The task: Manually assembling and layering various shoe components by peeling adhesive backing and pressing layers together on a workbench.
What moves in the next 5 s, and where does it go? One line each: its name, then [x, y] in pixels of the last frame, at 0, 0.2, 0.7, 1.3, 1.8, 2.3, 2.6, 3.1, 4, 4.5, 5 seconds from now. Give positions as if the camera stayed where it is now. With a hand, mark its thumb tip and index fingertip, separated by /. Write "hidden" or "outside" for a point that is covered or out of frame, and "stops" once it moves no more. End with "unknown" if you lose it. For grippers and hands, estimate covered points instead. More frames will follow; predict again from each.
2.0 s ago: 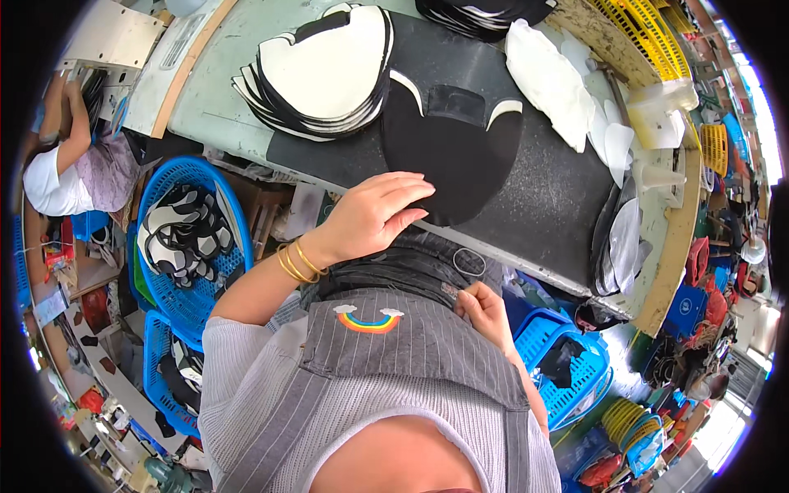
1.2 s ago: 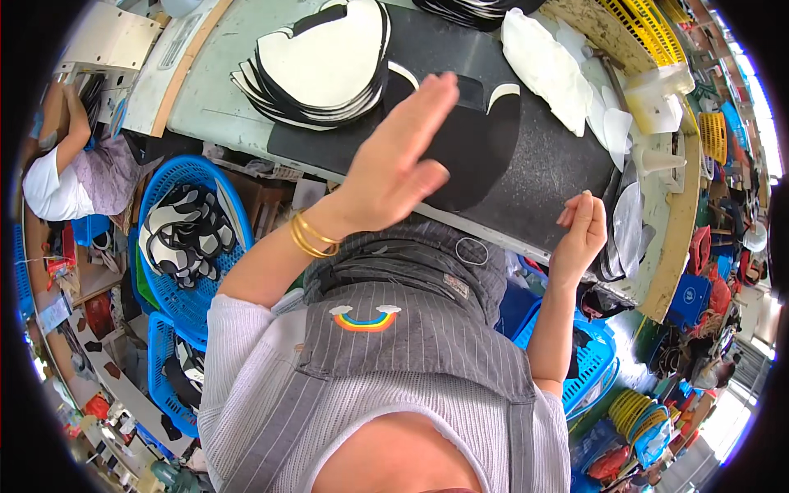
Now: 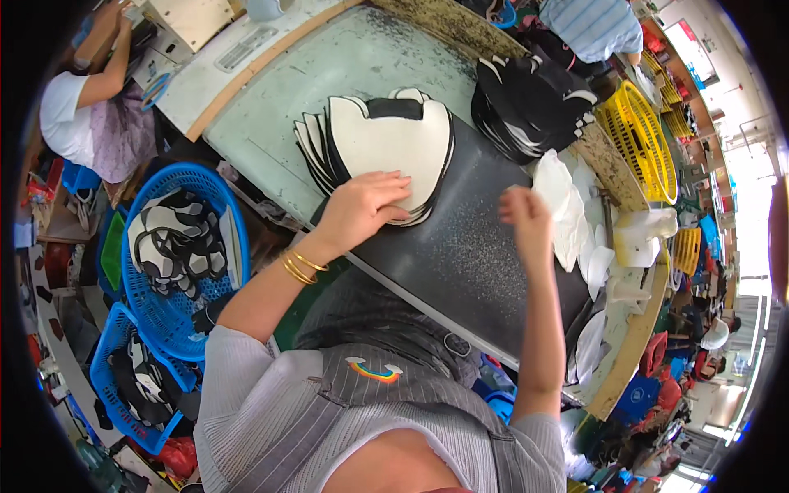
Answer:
white shoe upper with black tongue: [392, 150] [388, 150] [394, 151] [491, 289] [502, 273] stops
translucent adhesive sheet: hidden hidden hidden hidden [561, 227] [550, 268] [539, 292] [536, 315] [492, 365] [499, 294] [498, 296]
left hand: [405, 214]/[406, 193] [399, 216]/[405, 196] [384, 154]/[379, 151] [452, 319]/[466, 303] [530, 234]/[532, 225] [517, 270]/[523, 262] [511, 287]/[519, 278] [519, 302]/[529, 293] [484, 372]/[479, 361] [474, 268]/[477, 255] [471, 266]/[469, 263]
right hand: [515, 192]/[507, 191] [472, 222]/[471, 218] [404, 203]/[409, 187] [564, 268]/[555, 287] [541, 241]/[546, 223] [524, 282]/[538, 267] [517, 296]/[532, 282] [542, 308]/[551, 306] [464, 383]/[489, 349] [499, 299]/[499, 288] [500, 310]/[506, 297]

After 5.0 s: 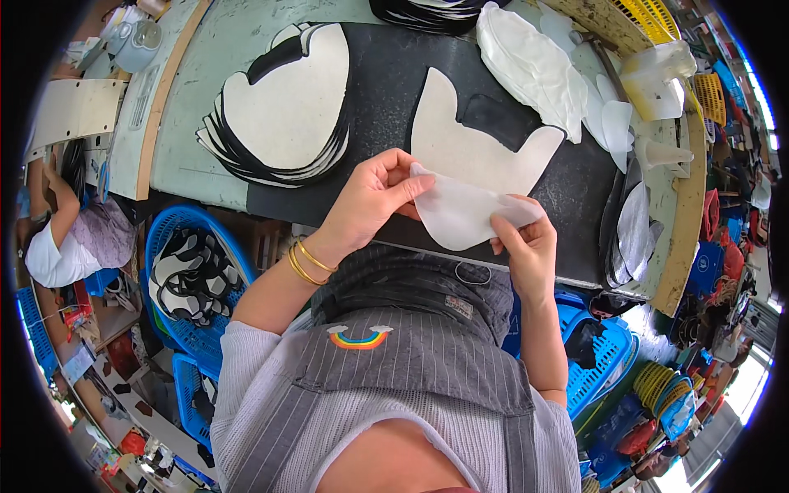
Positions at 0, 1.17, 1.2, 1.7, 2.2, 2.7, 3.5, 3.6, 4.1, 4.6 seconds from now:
translucent adhesive sheet: [466, 211] [492, 231] [491, 226] [459, 211] [468, 237] [468, 237] hidden hidden hidden hidden
white half-moon toe stiffener: hidden hidden hidden hidden hidden [699, 137] [458, 230] [459, 227] [447, 224] [447, 224]
black fabric lining piece: hidden hidden hidden hidden hidden hidden hidden hidden [632, 218] [554, 223]
left hand: [427, 179]/[426, 176] [459, 199]/[471, 179] [455, 183]/[467, 166] [432, 192]/[424, 166] [458, 297]/[473, 233] [602, 166]/[582, 133] [420, 214]/[412, 213] [420, 215]/[409, 214] [453, 280]/[466, 237] [558, 258]/[554, 237]
right hand: [495, 219]/[500, 199] [511, 209]/[522, 208] [509, 207]/[520, 206] [480, 208]/[493, 193] [607, 165]/[618, 159] [703, 185]/[704, 172] [503, 227]/[496, 216] [501, 225]/[496, 213] [624, 229]/[633, 226] [572, 266]/[576, 261]

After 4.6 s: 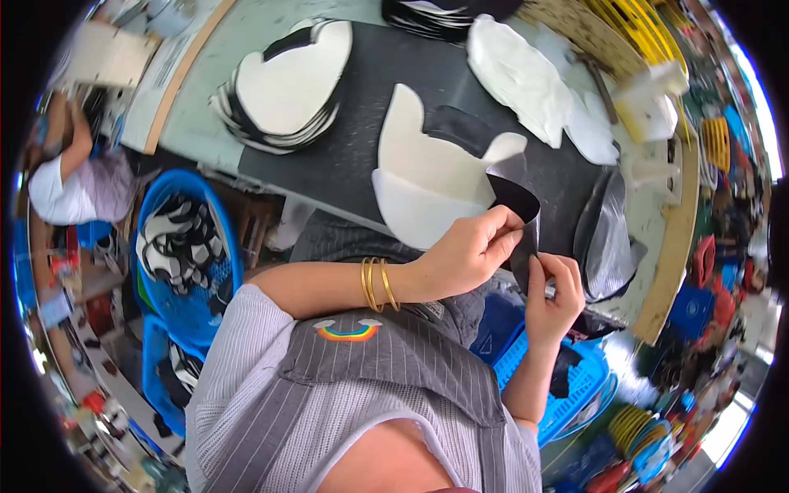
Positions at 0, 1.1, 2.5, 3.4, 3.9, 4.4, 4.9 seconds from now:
black fabric lining piece: [519, 216] [449, 194] hidden [440, 192] [438, 184] [447, 186] [436, 185]
left hand: [520, 248]/[519, 231] [489, 257]/[499, 243] [485, 283]/[494, 261] [406, 146]/[405, 145] [405, 139]/[399, 126] [421, 210]/[428, 181] [395, 232]/[419, 171]
right hand: [538, 263]/[541, 257] [490, 260]/[495, 250] [525, 343]/[524, 332] [488, 194]/[479, 184] [481, 188]/[488, 176] [485, 180]/[512, 162] [470, 230]/[452, 192]

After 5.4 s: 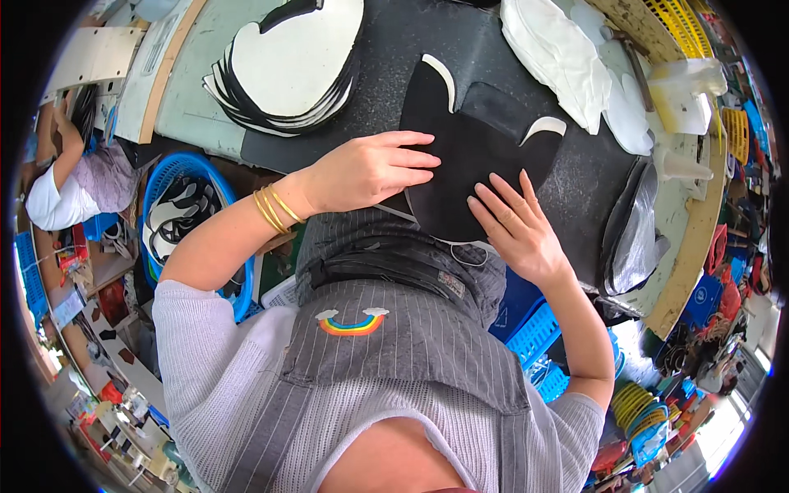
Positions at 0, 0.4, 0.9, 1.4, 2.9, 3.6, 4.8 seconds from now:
white shoe upper with black tongue: [470, 160] [470, 160] [470, 160] outside outside stops
black fabric lining piece: [470, 166] [470, 166] [470, 166] outside outside stops
white shoe upper with black tongue: [296, 62] [296, 62] [296, 62] [300, 60] [459, 160] stops
translucent adhesive sheet: hidden hidden hidden hidden [550, 35] [644, 90] [435, 193]
left hand: [402, 185]/[424, 175] [403, 185]/[436, 159] [422, 184]/[450, 127] [315, 121]/[302, 100] [547, 72]/[546, 51] [602, 129]/[607, 126] [393, 164]/[394, 124]
right hand: [490, 233]/[475, 200] [484, 255]/[473, 207] [468, 251]/[464, 208] outside [555, 53]/[557, 53] [605, 152]/[610, 142] [470, 202]/[472, 201]

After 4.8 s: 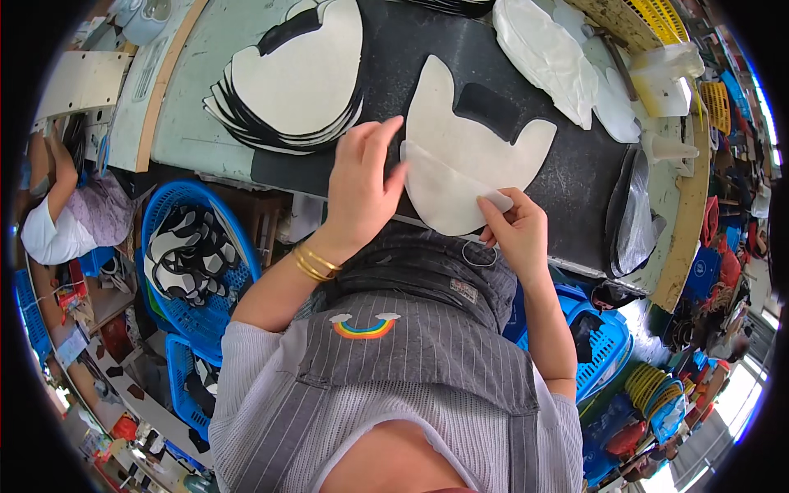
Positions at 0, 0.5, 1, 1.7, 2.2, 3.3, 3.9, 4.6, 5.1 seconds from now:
translucent adhesive sheet: [454, 195] [473, 202] [473, 202] [473, 202] hidden hidden hidden hidden hidden
white half-moon toe stiffener: [615, 108] [615, 108] [603, 110] [599, 177] [467, 202] [471, 219] stops
black fabric lining piece: hidden hidden hidden hidden [633, 223] [597, 218] [522, 180] [466, 178] [478, 132]
left hand: [408, 172]/[407, 133] [457, 267]/[488, 208] [584, 122]/[580, 89] [611, 150]/[613, 134] [424, 163]/[416, 148] [595, 280]/[594, 241] [545, 213]/[557, 198] [543, 232]/[532, 222] [446, 155]/[457, 175]
right hand: [483, 201]/[484, 200] [611, 174]/[617, 179] [594, 87]/[596, 81] [598, 166]/[609, 146] [500, 196]/[507, 176] [602, 225]/[598, 223] [562, 219]/[566, 206] [570, 223]/[572, 214] [527, 147]/[581, 115]

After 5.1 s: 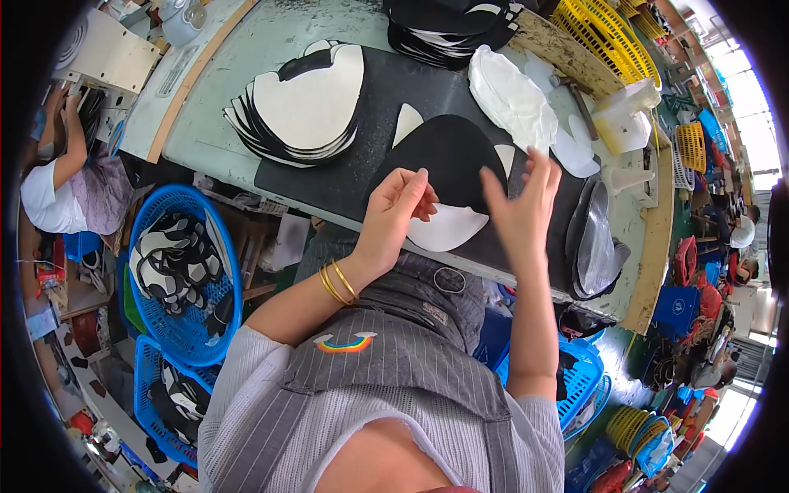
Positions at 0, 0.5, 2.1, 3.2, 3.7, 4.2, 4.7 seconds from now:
black fabric lining piece: [444, 158] [441, 157] [456, 219] [475, 262] [445, 196] [442, 195] [444, 205]
left hand: [418, 175]/[427, 194] [447, 169]/[453, 176] [483, 239]/[466, 232] [418, 291]/[402, 278] [410, 154]/[414, 148] [411, 155]/[406, 132] [423, 270]/[436, 213]
right hand: [488, 177]/[533, 149] [471, 146]/[486, 132] [539, 198]/[534, 202] [529, 247]/[484, 222] [487, 201]/[483, 194] [483, 200]/[483, 197] [489, 201]/[507, 179]

